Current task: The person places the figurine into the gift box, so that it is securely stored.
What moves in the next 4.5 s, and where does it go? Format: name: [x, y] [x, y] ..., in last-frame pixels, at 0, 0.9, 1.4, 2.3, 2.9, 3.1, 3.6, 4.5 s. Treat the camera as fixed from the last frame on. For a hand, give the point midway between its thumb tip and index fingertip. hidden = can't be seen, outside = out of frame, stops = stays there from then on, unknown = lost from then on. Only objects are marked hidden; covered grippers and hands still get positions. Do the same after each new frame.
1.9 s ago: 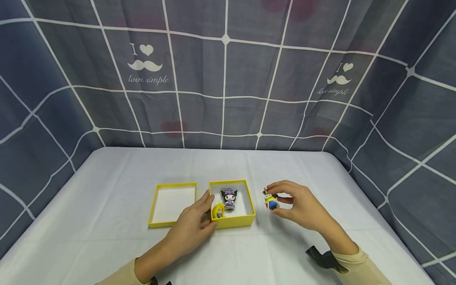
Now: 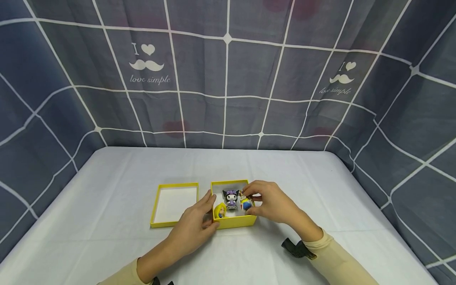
right hand: [243, 207] [242, 210] [241, 212] [240, 212] [242, 212] [243, 213] [242, 212] [229, 208]

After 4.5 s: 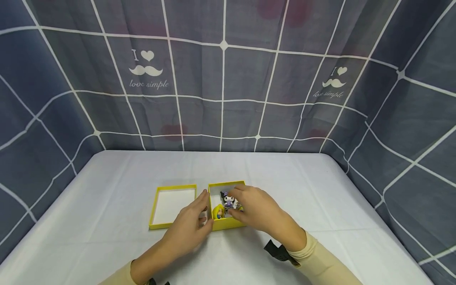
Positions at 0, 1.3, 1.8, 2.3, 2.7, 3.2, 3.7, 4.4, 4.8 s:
yellow gift box lid: [173, 207] [173, 207] [175, 206] [174, 204] [174, 191] [187, 175] [201, 170] [215, 173] [222, 181]
left hand: [209, 208] [166, 189] [158, 193] [156, 195] [152, 181] [164, 166] [176, 161] [189, 177] [196, 193]
right hand: [227, 208] [178, 210] [181, 208] [182, 206] [187, 192] [204, 181] [220, 179] [238, 175] [243, 183]

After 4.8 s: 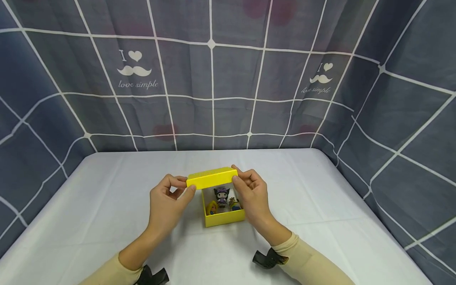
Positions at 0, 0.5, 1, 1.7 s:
yellow gift box lid: [212, 177] [216, 183] [220, 188] [224, 194]
left hand: [187, 190] [193, 197] [200, 210] [206, 219]
right hand: [233, 178] [237, 188] [241, 200] [245, 209]

